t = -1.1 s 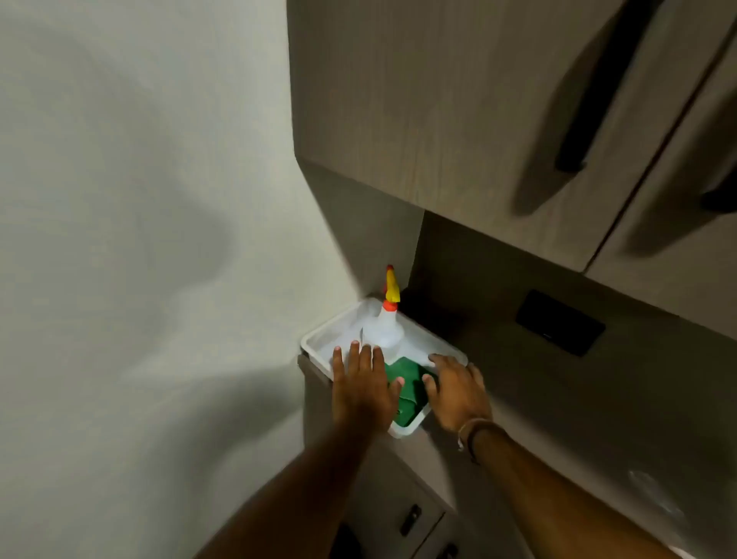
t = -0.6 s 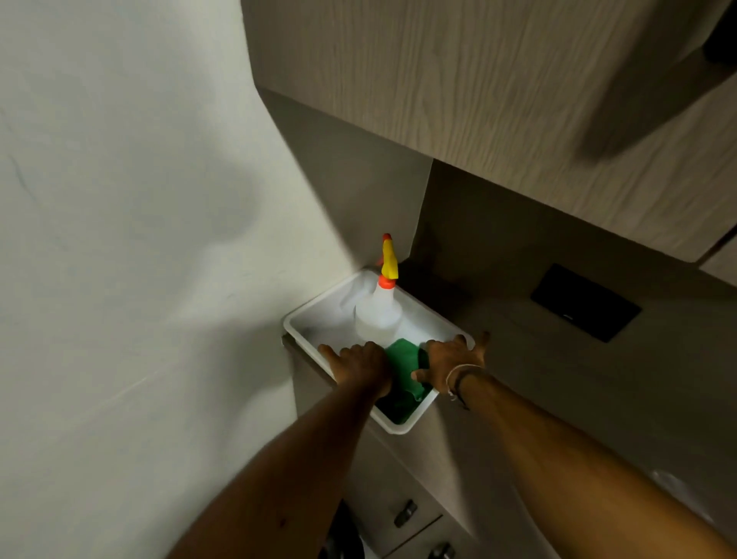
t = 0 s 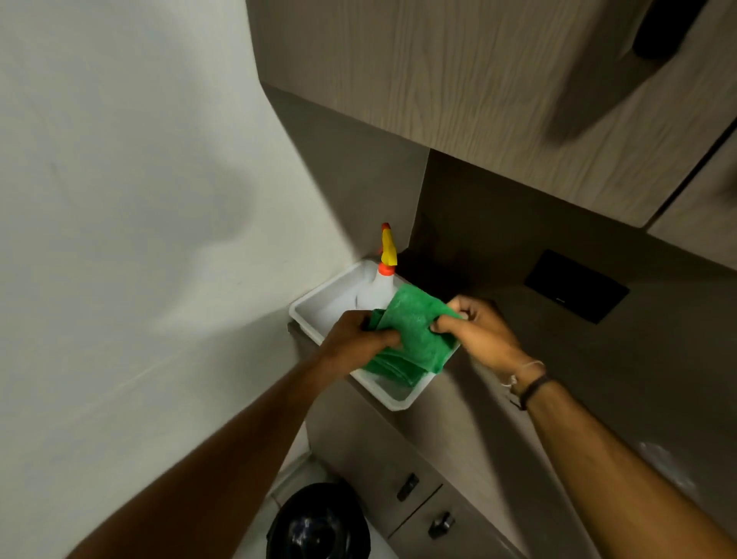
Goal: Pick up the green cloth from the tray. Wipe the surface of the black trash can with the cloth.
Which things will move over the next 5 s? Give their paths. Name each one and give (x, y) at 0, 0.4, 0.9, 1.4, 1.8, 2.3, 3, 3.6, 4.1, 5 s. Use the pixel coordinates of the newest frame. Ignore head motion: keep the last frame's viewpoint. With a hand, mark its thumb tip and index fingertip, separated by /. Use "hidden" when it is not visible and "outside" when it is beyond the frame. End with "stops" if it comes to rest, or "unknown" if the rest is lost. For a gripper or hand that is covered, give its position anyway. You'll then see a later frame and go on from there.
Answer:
green cloth: (409, 334) (378, 461) outside (347, 546) (328, 524) (287, 537) (280, 533) (283, 526) (340, 547) (320, 552)
left hand: (401, 343)/(399, 335) (355, 456)/(364, 413) outside/(291, 505) outside/(270, 555) outside/(275, 555) outside/(278, 556) outside outside outside outside/(273, 558)
right hand: (429, 325)/(441, 326) (394, 429)/(353, 409) (338, 548)/(316, 528) (344, 536)/(341, 526) (327, 545)/(321, 510) outside/(265, 536) outside/(262, 546) (274, 547)/(271, 525) (330, 557)/(333, 528) outside/(300, 538)

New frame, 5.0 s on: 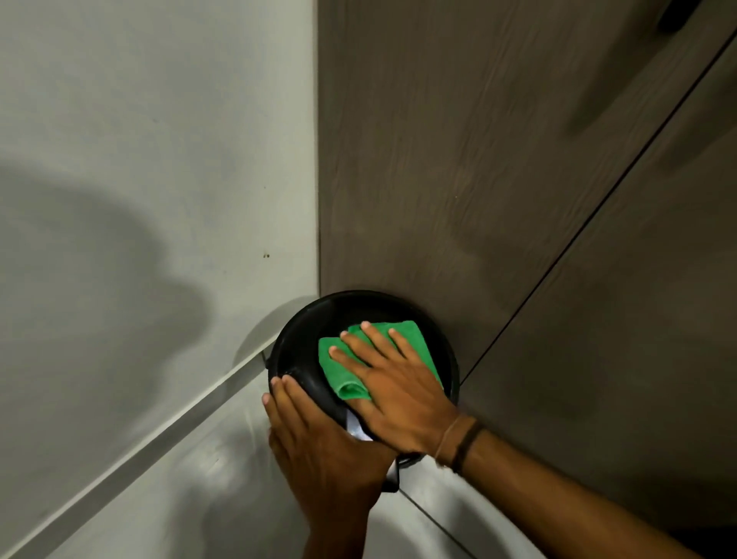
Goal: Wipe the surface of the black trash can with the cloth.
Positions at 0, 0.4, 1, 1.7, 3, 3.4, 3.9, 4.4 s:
green cloth: (378, 360) (331, 337) (320, 338) (408, 365) (362, 331) (345, 374) (412, 334) (355, 370)
left hand: (390, 412)/(285, 371) (427, 429)/(267, 371) (426, 426)/(268, 383) (414, 421)/(288, 375) (428, 443)/(289, 373) (386, 430)/(285, 373) (427, 440)/(286, 370) (376, 420)/(294, 374)
right hand: (346, 389)/(333, 344) (303, 369)/(282, 340) (300, 372)/(282, 347) (396, 393)/(376, 354) (332, 356)/(326, 314) (307, 411)/(296, 365) (398, 347)/(394, 314) (349, 312)/(337, 359)

